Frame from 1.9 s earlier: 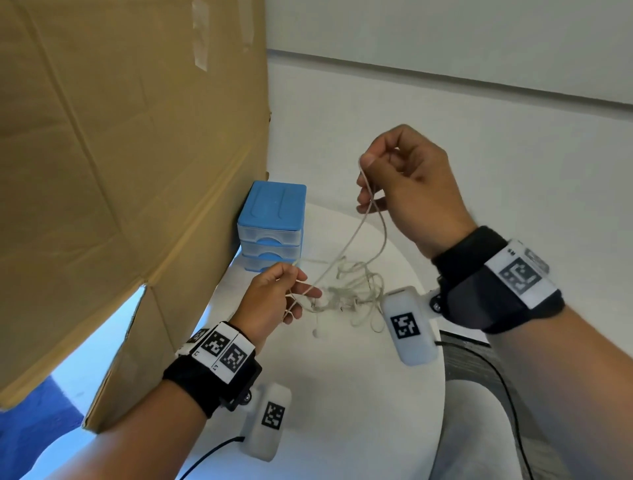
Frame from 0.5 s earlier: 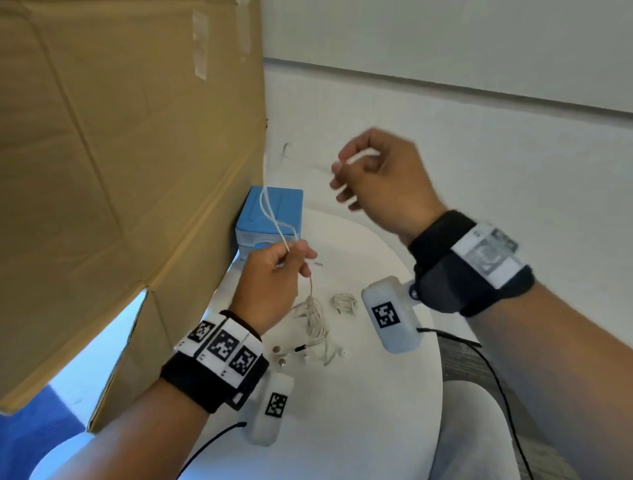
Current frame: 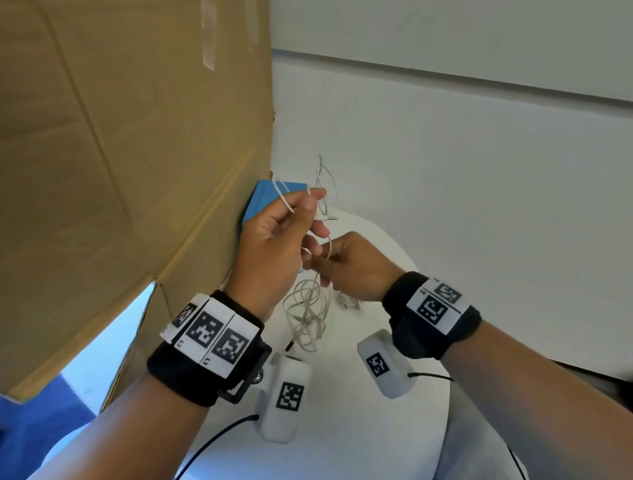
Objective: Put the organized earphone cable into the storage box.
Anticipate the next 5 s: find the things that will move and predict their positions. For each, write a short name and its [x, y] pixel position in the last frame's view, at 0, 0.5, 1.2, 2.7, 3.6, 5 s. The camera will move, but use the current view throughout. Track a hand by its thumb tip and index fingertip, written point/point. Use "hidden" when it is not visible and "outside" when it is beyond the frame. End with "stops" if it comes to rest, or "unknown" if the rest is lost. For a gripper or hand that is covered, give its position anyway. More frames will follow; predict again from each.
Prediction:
white earphone cable: [318, 223] [328, 224] [330, 275] [326, 258] [324, 257] [329, 259]
loose white earphones with black band: [306, 312] [315, 332] [314, 311] [307, 312] [301, 315] [308, 323]
left hand: [311, 200]/[327, 195] [327, 282]/[327, 281] [314, 274]/[312, 255] [311, 243]/[312, 224] [332, 251]/[325, 228] [318, 253]/[319, 242]
right hand: [308, 256]/[312, 279] [331, 154]/[336, 169] [325, 260]/[344, 280] [328, 242]/[333, 249] [335, 245]/[323, 244] [339, 242]/[339, 253]

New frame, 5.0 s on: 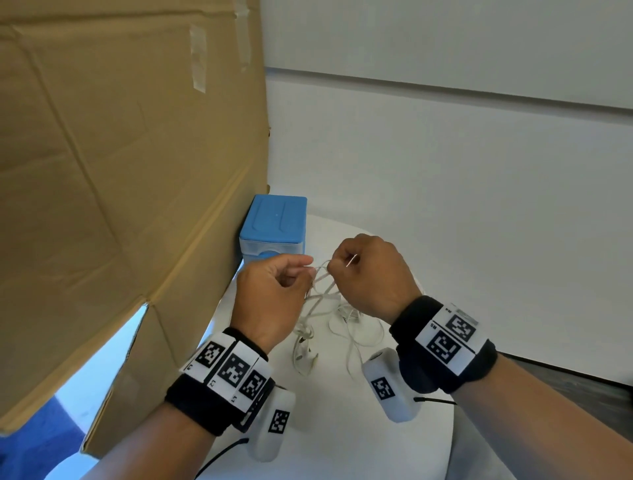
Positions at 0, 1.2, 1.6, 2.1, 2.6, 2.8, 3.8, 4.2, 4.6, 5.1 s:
white earphone cable: [324, 275] [337, 234] [328, 231] [348, 263] [327, 229] [321, 218] [315, 172] [333, 207] [348, 235] [363, 264]
loose white earphones with black band: [305, 341] [293, 335] [279, 352] [281, 365] [271, 353] [262, 359] [263, 362] [268, 358] [272, 353] [278, 348]
left hand: [313, 270]/[314, 258] [306, 282]/[309, 282] [316, 261]/[307, 281] [335, 289]/[331, 297] [295, 278]/[299, 295] [275, 283]/[276, 298] [265, 294]/[266, 308] unknown
right hand: [334, 257]/[334, 269] [392, 179]/[376, 180] [362, 178]/[345, 177] [322, 182]/[312, 186] [369, 120]/[365, 160] [331, 156]/[366, 156] outside/[418, 2] unknown

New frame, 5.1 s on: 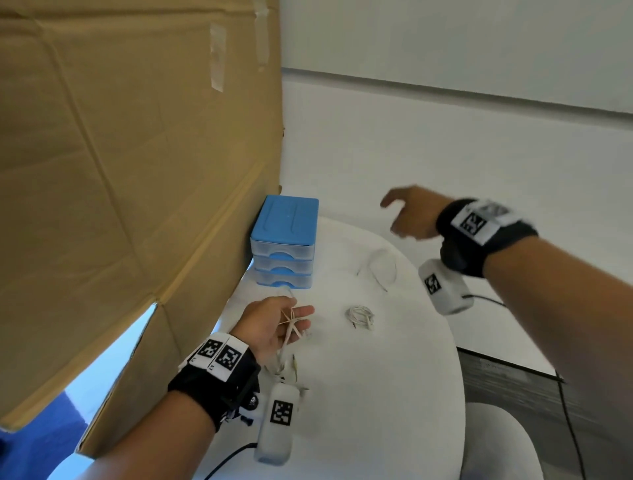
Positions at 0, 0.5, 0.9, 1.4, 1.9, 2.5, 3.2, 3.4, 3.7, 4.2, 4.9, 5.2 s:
white earphone cable: [376, 269] [336, 283] [336, 265] [331, 252] [315, 290] [312, 275] [320, 273] [322, 271] [324, 267] [336, 246] [322, 239] [331, 227]
loose white earphones with black band: [287, 351] [302, 357] [299, 360] [311, 345] [305, 342] [309, 331] [325, 314] [331, 313] [325, 304] [324, 321] [292, 328] [305, 305]
left hand: [294, 301]/[298, 301] [332, 294]/[347, 304] [321, 296]/[332, 312] [312, 309]/[311, 324] [296, 272]/[320, 284] [309, 273]/[311, 266] [309, 259]/[312, 255] [309, 260]/[311, 262] [306, 257]/[302, 263] [334, 285]/[345, 275] [309, 272]/[293, 284] [322, 312]/[324, 319]
right hand: [394, 225]/[381, 212] [345, 308]/[330, 264] [352, 258]/[349, 212] [350, 226]/[354, 172] [328, 250]/[322, 257] [304, 289]/[326, 296] [331, 264]/[329, 276] [338, 254]/[334, 266] [338, 253]/[338, 264] [349, 216]/[349, 227] [353, 187]/[352, 200] [349, 165]/[346, 179]

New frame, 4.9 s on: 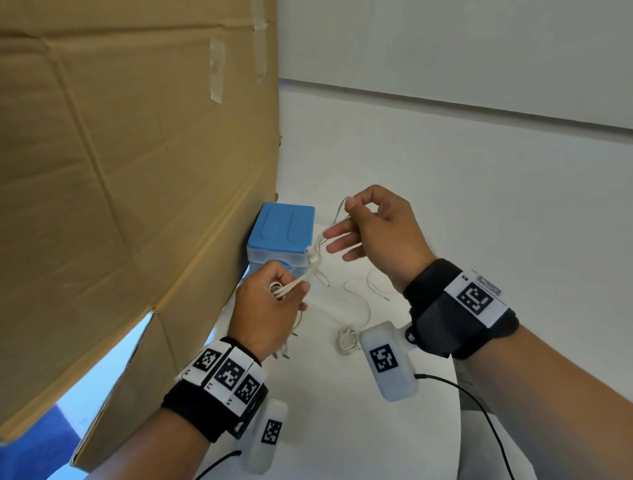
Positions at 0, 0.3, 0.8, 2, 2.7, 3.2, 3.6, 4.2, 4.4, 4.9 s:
white earphone cable: [318, 247] [327, 236] [314, 221] hidden [319, 246] [323, 207] [357, 181] [317, 315] [277, 342] [314, 340]
loose white earphones with black band: [289, 336] [301, 312] [295, 332] [263, 339] stops
left hand: [306, 280]/[290, 292] [318, 320]/[321, 327] [297, 266]/[293, 295] unknown
right hand: [350, 197]/[348, 209] [346, 176]/[343, 189] [336, 188]/[340, 204] unknown

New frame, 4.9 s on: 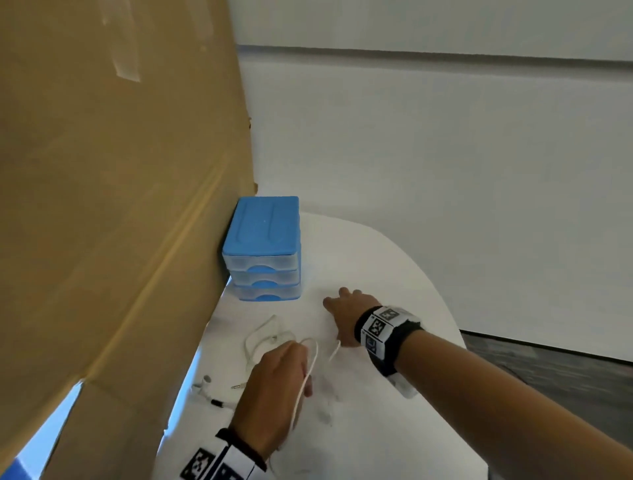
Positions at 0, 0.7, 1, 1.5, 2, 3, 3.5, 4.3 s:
white earphone cable: [309, 366] [374, 428] [393, 437] [393, 468] [421, 442] [408, 449] [393, 434] [367, 380]
left hand: [299, 358]/[303, 385] [356, 376]/[370, 402] [372, 366]/[376, 390] [392, 385]/[410, 388] [422, 418]/[454, 430] [396, 410]/[416, 441] [401, 408]/[425, 424] [359, 360]/[388, 364]
right hand: [340, 335]/[331, 308] [348, 370]/[349, 373] [396, 381]/[389, 380] outside [433, 431]/[438, 470] [431, 437]/[421, 463] [413, 426]/[412, 467] [395, 470]/outside

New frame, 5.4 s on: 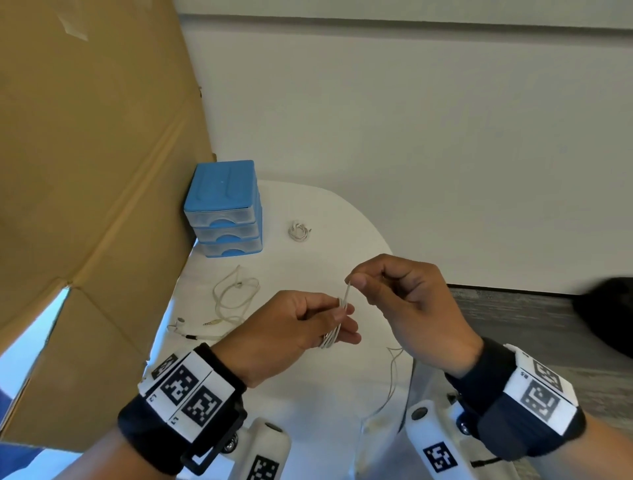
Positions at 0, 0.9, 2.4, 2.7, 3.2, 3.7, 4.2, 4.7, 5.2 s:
white earphone cable: [334, 325] [341, 305] [320, 296] [322, 299] [303, 279] [311, 273] [340, 316] [303, 271] [327, 297]
left hand: [342, 310]/[354, 315] [313, 259]/[360, 298] [318, 260]/[306, 287] [322, 263]/[308, 293] [297, 245]/[318, 257] [306, 254]/[322, 256] [346, 291]/[362, 310] [278, 243]/[314, 251] [307, 249]/[351, 290]
right hand: [357, 278]/[351, 286] [370, 263]/[364, 273] [323, 334]/[322, 280] [332, 304]/[325, 297] [328, 307]/[311, 320] [313, 338]/[330, 364] [359, 280]/[373, 294] [312, 346]/[311, 365] [343, 305]/[342, 321]

